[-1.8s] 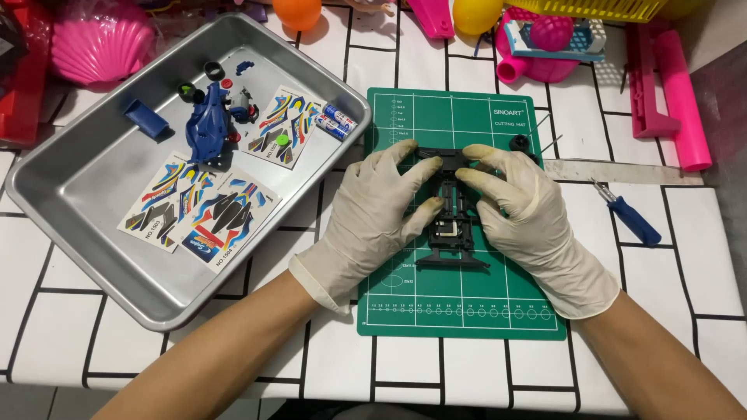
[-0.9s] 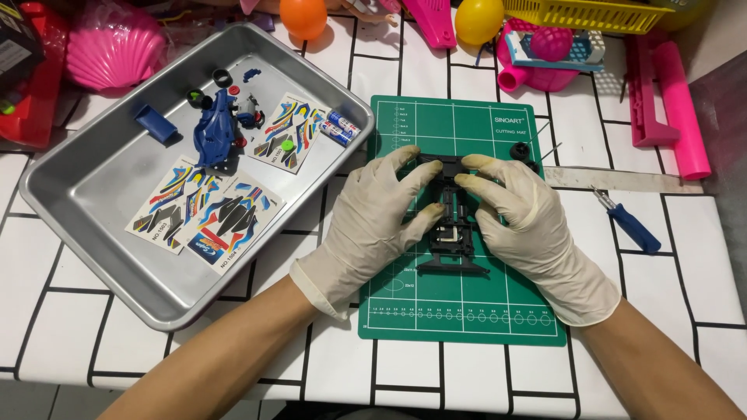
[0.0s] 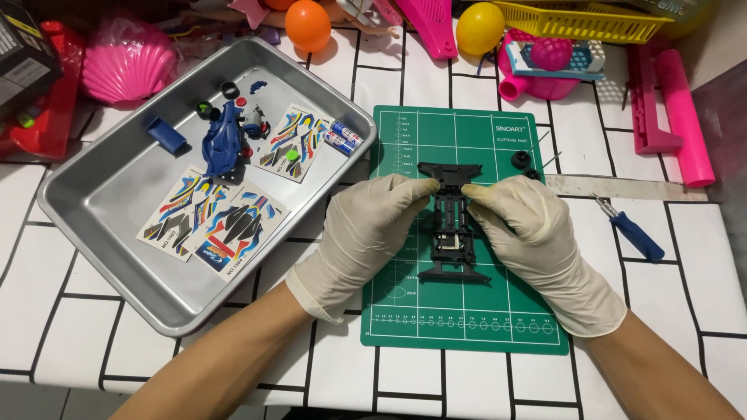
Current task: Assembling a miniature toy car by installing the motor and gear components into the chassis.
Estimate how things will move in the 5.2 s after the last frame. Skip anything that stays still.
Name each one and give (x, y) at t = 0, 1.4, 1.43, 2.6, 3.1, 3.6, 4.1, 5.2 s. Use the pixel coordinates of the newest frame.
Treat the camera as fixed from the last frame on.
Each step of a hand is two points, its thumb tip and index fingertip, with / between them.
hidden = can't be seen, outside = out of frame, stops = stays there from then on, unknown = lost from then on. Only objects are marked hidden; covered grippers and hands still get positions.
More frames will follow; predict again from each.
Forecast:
black toy car chassis: (452, 224) (456, 221) (456, 218) (460, 201) stops
small silver motor with blue cap: (252, 124) (231, 109) (230, 109) hidden hidden (501, 204) (499, 211) (492, 208)
blue toy car body shell: (223, 142) (223, 142) (223, 142) (223, 142) (223, 142) (217, 121) (164, 122) (183, 142)
left hand: (424, 194)/(433, 187) (243, 131)/(248, 104) (241, 126)/(247, 97) (495, 190)/(490, 187) (489, 179)/(480, 196) (246, 146)/(214, 104) (145, 124)/(149, 101) (318, 142)/(333, 114)
right hand: (469, 195)/(467, 189) (478, 197)/(469, 192) (477, 197)/(468, 192) (492, 207)/(491, 189) (503, 208)/(499, 191) (497, 220)/(496, 205) (496, 227)/(494, 215) (489, 219)/(481, 201)

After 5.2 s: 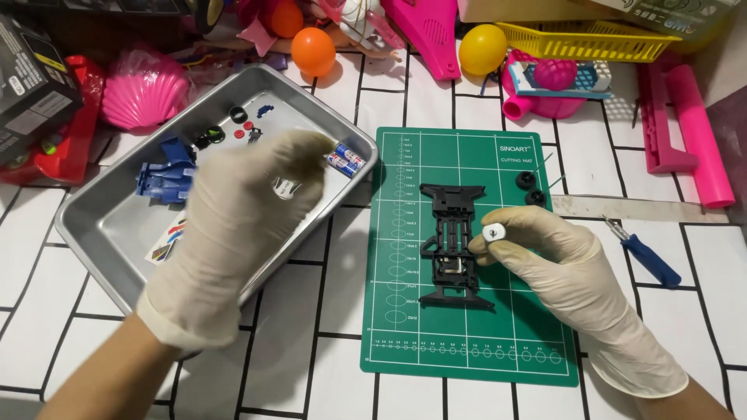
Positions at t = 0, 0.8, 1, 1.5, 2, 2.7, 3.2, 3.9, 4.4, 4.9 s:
small silver motor with blue cap: (494, 233) (483, 246) (478, 250) (474, 257) (476, 258) (469, 271) (466, 274) (460, 285) stops
tiny white pinion gear: hidden (449, 245) (451, 247) hidden hidden (450, 271) (448, 275) (443, 283) (445, 285) hidden
left hand: (318, 168)/(332, 142) (447, 252)/(448, 233) (450, 255)/(447, 234) (451, 261)/(450, 246) (450, 264)/(456, 246) (449, 270)/(449, 260) (448, 274)/(445, 265) (437, 282)/(441, 278) (443, 281)/(439, 278) (442, 272)/(443, 276)
right hand: (492, 244)/(483, 224) (481, 259)/(476, 234) (478, 263)/(477, 236) (477, 270)/(475, 239) (476, 268)/(475, 247) (469, 282)/(468, 255) (467, 275)/(466, 258) (468, 284)/(468, 266) (469, 286)/(468, 269) (466, 287)/(461, 269)

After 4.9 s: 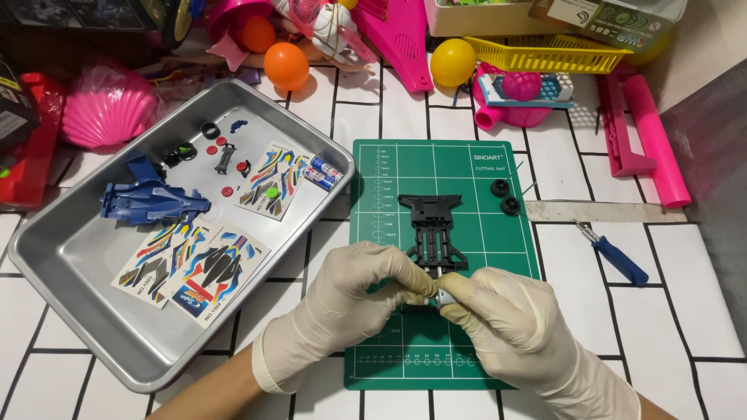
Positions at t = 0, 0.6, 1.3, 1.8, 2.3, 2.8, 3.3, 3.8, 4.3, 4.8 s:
small silver motor with blue cap: (444, 296) (448, 301) (448, 313) (446, 314) (454, 296) (455, 297) (446, 307) (444, 313) (449, 300) (441, 273)
tiny white pinion gear: hidden hidden (429, 312) (429, 315) (436, 308) (442, 301) (440, 303) (438, 304) (436, 306) hidden
left hand: (423, 285)/(424, 290) (426, 287)/(423, 299) (433, 302)/(420, 306) (432, 305)/(418, 308) (436, 296)/(433, 280) (440, 301)/(460, 251) (442, 322)/(464, 261) (443, 319)/(463, 286) (426, 295)/(459, 266) (435, 298)/(442, 250)
right hand: (447, 299)/(442, 282) (449, 305)/(445, 283) (449, 315)/(448, 292) (447, 320)/(446, 293) (453, 308)/(450, 276) (459, 306)/(451, 275) (449, 315)/(438, 283) (450, 323)/(437, 293) (453, 309)/(441, 278) (458, 289)/(459, 265)

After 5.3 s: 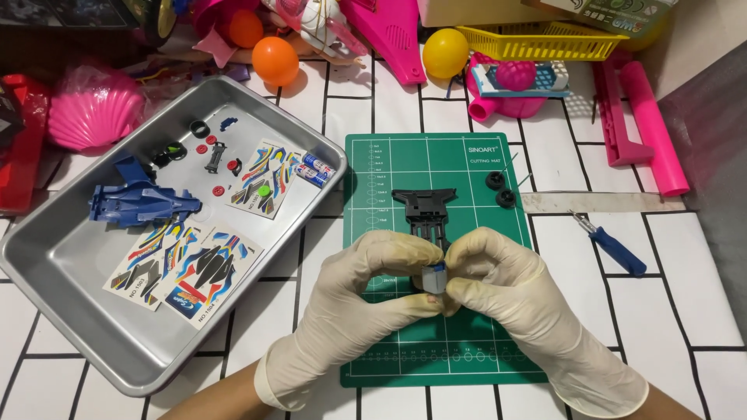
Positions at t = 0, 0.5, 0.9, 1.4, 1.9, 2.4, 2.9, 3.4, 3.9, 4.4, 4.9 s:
black toy car chassis: (427, 226) (427, 226) (427, 226) (427, 226) (427, 226) (427, 226) (427, 226) (427, 226) (422, 248) stops
small silver motor with blue cap: (434, 278) (434, 272) (435, 272) (437, 277) (437, 278) (437, 261) (426, 270) stops
left hand: (441, 308)/(428, 258) (433, 291)/(429, 254) (426, 278)/(428, 256) (424, 277)/(428, 260) (425, 277)/(429, 262) (424, 277)/(427, 251) (414, 261)/(419, 243) (416, 266)/(423, 255) (421, 266)/(422, 260) (419, 265)/(417, 263) (418, 266)/(417, 266)
right hand: (447, 286)/(452, 269) (444, 284)/(447, 259) (440, 286)/(442, 263) (437, 289)/(442, 268) (438, 288)/(442, 271) (445, 280)/(450, 258) (435, 274)/(431, 270) (433, 276)/(428, 269) (437, 276)/(429, 271) stops

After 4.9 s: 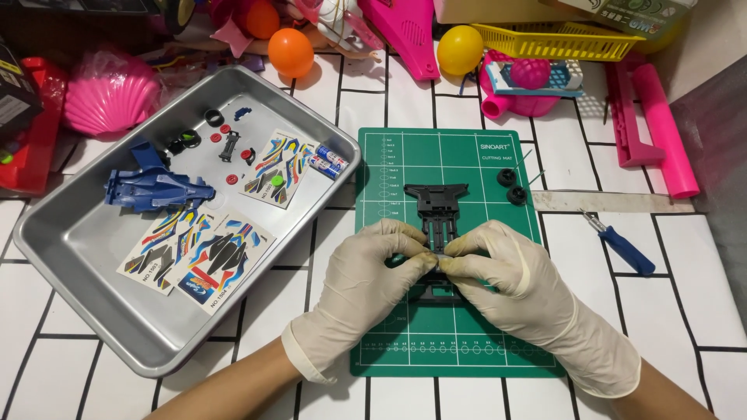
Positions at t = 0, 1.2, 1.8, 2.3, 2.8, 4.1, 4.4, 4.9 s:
black toy car chassis: (439, 238) (442, 241) (436, 245) (438, 248) (444, 241) (454, 227) (452, 230) (459, 221)
left hand: (429, 259)/(429, 259) (437, 264)/(423, 232) (437, 264)/(426, 237) (436, 263)/(429, 235) (442, 276)/(425, 221) (445, 271)/(439, 249) (444, 273)/(436, 250) (444, 277)/(441, 231)
right hand: (446, 269)/(442, 268) (444, 263)/(446, 257) (441, 266)/(438, 248) (441, 266)/(439, 250) (441, 271)/(461, 236) (448, 277)/(482, 231) (446, 274)/(480, 237) (456, 267)/(487, 228)

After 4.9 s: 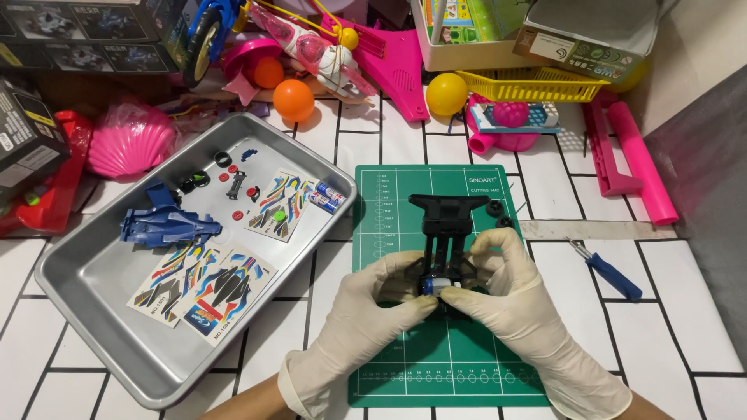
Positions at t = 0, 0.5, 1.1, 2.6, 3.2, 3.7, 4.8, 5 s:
black toy car chassis: (444, 250) (441, 257) (436, 260) (431, 265) (430, 273) stops
small green gear: (279, 216) (279, 216) (279, 216) (279, 216) (279, 216) hidden hidden (305, 222)
left hand: (434, 304)/(431, 259) (434, 303)/(427, 278) (429, 298)/(420, 291) (401, 284)/(410, 255) (403, 288)/(410, 259) (311, 214)/(323, 194) (283, 228)/(291, 221) (301, 231)/(311, 208)
right hand: (447, 294)/(474, 256) (439, 301)/(470, 268) (438, 297)/(466, 265) (457, 289)/(448, 262) (454, 285)/(446, 272) (501, 252)/(498, 234) (501, 228)/(505, 210) (502, 224)/(505, 211)

